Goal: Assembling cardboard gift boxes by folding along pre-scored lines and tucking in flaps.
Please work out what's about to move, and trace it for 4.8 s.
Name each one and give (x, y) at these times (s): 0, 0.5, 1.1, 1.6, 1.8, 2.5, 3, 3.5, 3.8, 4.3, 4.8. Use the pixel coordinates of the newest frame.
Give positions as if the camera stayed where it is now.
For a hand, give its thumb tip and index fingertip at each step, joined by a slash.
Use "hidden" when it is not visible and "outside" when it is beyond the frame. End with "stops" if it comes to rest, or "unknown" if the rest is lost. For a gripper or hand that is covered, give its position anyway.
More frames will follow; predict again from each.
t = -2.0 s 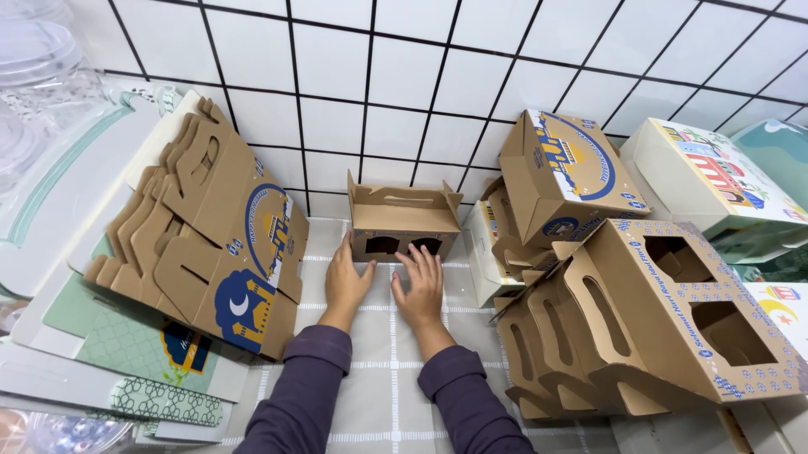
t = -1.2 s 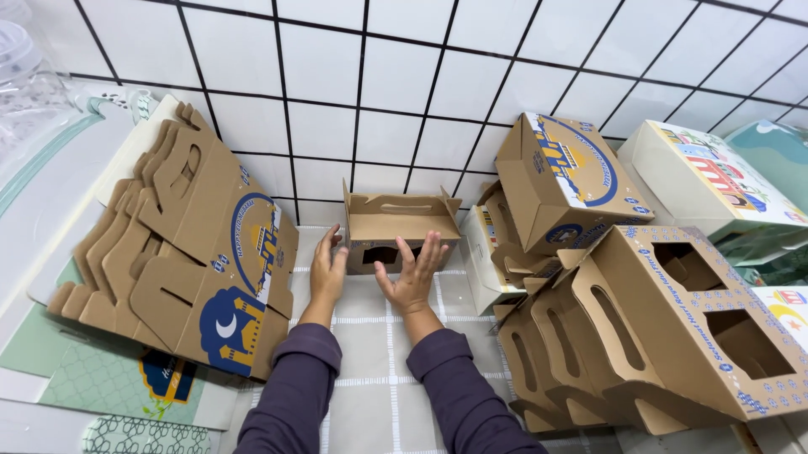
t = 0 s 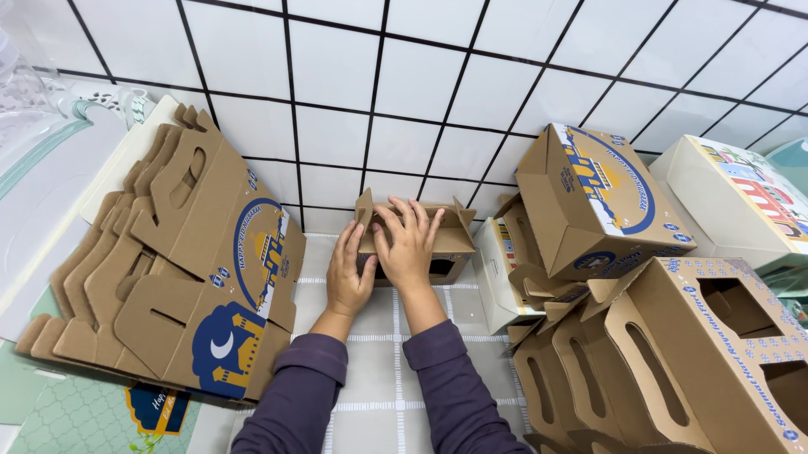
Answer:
small brown two-window gift box: (415, 245) (414, 246) (415, 242) (424, 238) (435, 239) stops
left hand: (374, 256)/(360, 224) (375, 255)/(367, 225) (377, 256)/(357, 221) (390, 270)/(366, 236) (385, 273)/(375, 237) (382, 272)/(382, 237) (385, 271)/(382, 238) (385, 270)/(381, 237) (386, 269)/(383, 237) (380, 277)/(375, 242) (343, 283)/(361, 275)
right hand: (375, 226)/(374, 209) (381, 227)/(380, 210) (393, 238)/(392, 210) (367, 260)/(407, 227) (372, 261)/(419, 227) (378, 259)/(432, 231) (400, 278)/(445, 252) (439, 270)/(488, 258) (413, 278)/(446, 254) (377, 288)/(397, 306) (376, 291)/(393, 306)

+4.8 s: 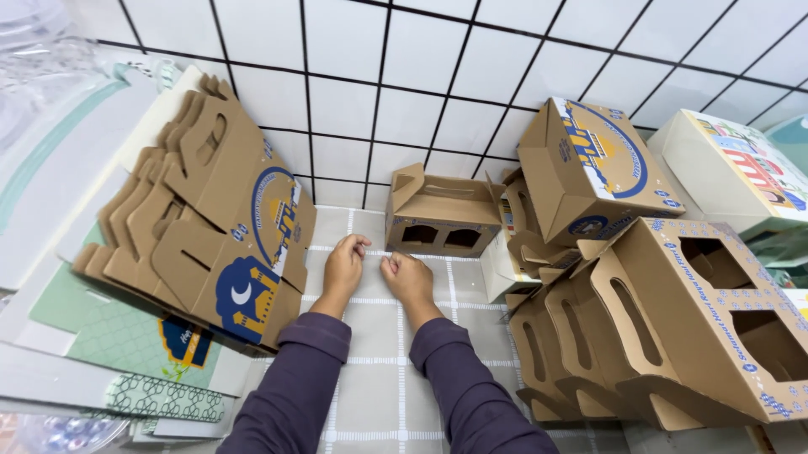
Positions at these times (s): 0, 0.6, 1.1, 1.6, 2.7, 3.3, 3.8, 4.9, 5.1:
left hand: (351, 253)/(369, 245) (359, 266)/(370, 270) (363, 254)/(353, 230) (377, 262)/(361, 227) (364, 260)/(350, 232) (362, 262)/(352, 232) (358, 261)/(339, 228) (369, 311)/(365, 280) (367, 307)/(353, 272)
right hand: (382, 261)/(398, 275) (396, 258)/(391, 253) (396, 262)/(394, 267) (384, 257)/(396, 224) (393, 254)/(402, 222) (395, 253)/(400, 225) (400, 254)/(398, 258) (406, 259)/(410, 257) (416, 256)/(415, 254)

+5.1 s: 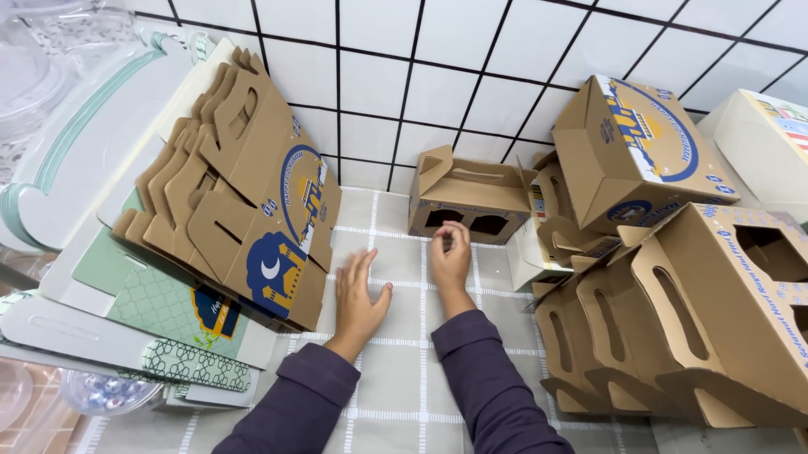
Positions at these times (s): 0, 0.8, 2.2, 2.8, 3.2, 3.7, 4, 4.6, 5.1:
brown gift box with blue mosque print: (266, 204) (274, 203) (378, 178) (383, 176) (384, 173) (385, 174) (382, 172) (379, 174) (391, 181)
left hand: (389, 286)/(376, 250) (389, 285)/(342, 244) (394, 299)/(399, 284) (383, 278)/(350, 247) (389, 282)/(364, 242) (384, 281)/(352, 240) (386, 280)/(346, 241) (382, 280)/(350, 247) (381, 285)/(344, 249)
right hand: (439, 237)/(439, 236) (443, 234)/(445, 233) (371, 273)/(442, 221) (383, 256)/(424, 224) (388, 251)/(420, 230) (380, 261)/(420, 234) (388, 254)/(426, 224) (382, 259)/(410, 230) (384, 275)/(413, 243)

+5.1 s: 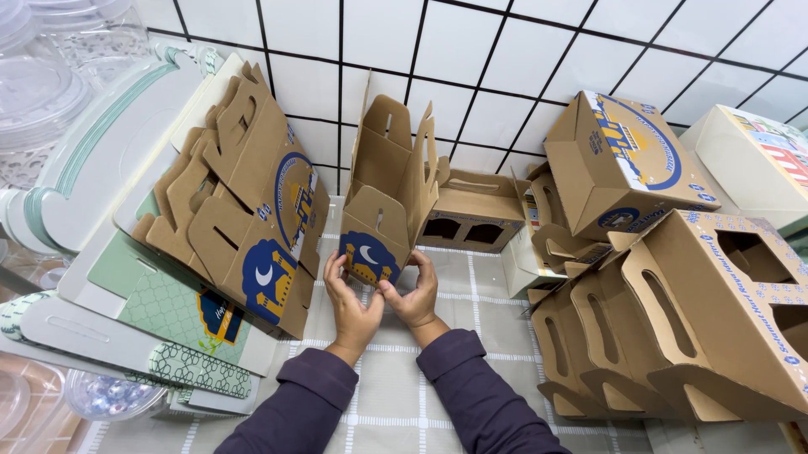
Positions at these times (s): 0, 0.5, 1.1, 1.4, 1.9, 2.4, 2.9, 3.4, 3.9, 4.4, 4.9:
left hand: (378, 292)/(342, 256) (381, 288)/(352, 253) (382, 289)/(354, 252) (383, 290)/(358, 254) (386, 291)/(359, 251) (382, 289)/(354, 254) (378, 285)/(346, 257) (380, 286)/(354, 254) (381, 287)/(354, 249) (383, 289)/(357, 254) (395, 299)/(389, 265)
right hand: (382, 282)/(410, 250) (396, 259)/(424, 238) (395, 257)/(419, 238) (402, 255)/(425, 237) (397, 258)/(427, 236) (393, 258)/(428, 232) (393, 262)/(431, 233) (390, 265)/(428, 235) (391, 265)/(428, 235) (387, 266)/(435, 233) (387, 278)/(469, 233)

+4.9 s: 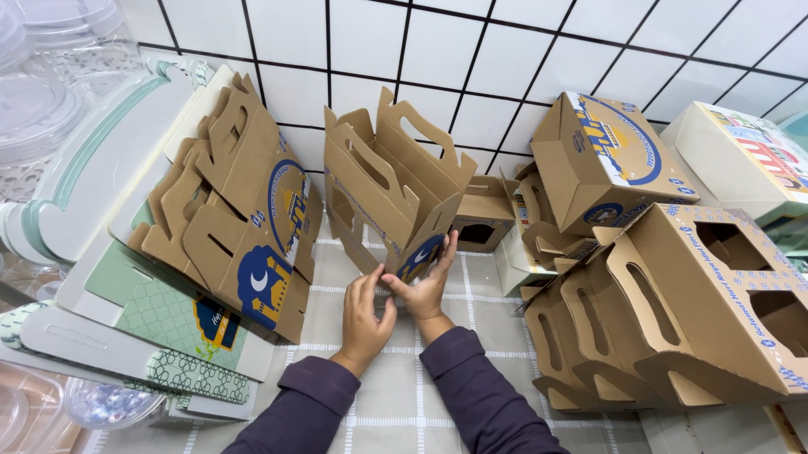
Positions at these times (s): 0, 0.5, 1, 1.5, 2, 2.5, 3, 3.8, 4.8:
brown gift box with blue mosque print: (394, 195) (411, 194) (408, 194) (378, 222) (377, 228) (355, 233) (353, 238) (347, 261) (346, 248)
left hand: (390, 300)/(382, 267) (362, 272)/(318, 243) (356, 252)/(330, 216) (363, 257)/(336, 211) (365, 321)/(336, 228) (358, 299)/(338, 208) (351, 317)/(339, 227) (348, 359)/(356, 266) (345, 299)/(353, 236)
right hand: (381, 280)/(460, 233) (435, 241)/(501, 198) (462, 223)/(495, 195) (435, 238)/(443, 202) (410, 265)/(425, 219) (408, 277)/(425, 231) (382, 313)/(405, 220) (406, 355)/(412, 270) (401, 322)/(391, 271)

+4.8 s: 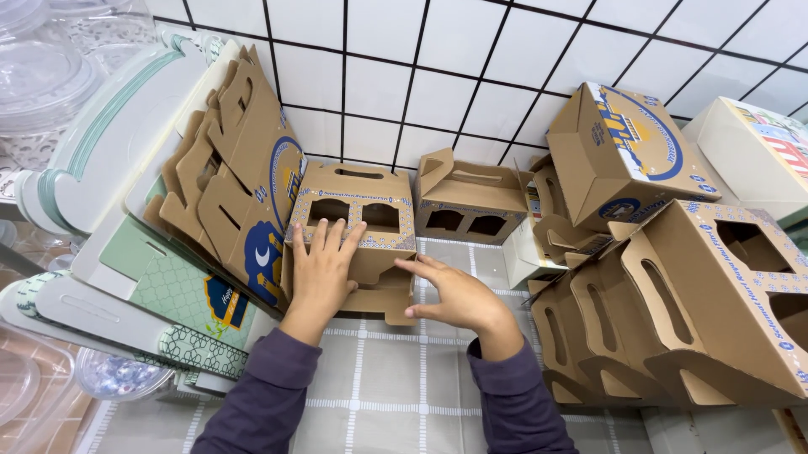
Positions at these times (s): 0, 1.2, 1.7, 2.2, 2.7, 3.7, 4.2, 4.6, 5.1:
brown gift box with blue mosque print: (355, 236) (357, 240) (359, 238) (356, 213) (370, 213) (357, 226) (365, 230) stops
left hand: (351, 287)/(362, 224) (345, 282)/(346, 236) (343, 274)/(345, 243) (361, 268)/(336, 237) (384, 273)/(349, 243) (306, 224)/(284, 194) (346, 227)/(297, 202) (326, 224)/(299, 195) (326, 240)/(318, 197)
right hand: (409, 312)/(399, 261) (409, 300)/(408, 283) (414, 278)/(410, 259) (432, 258)/(438, 216) (430, 261)/(435, 236) (431, 245)/(416, 216) (379, 277)/(356, 260) (380, 310)/(367, 240) (398, 290)/(367, 244)

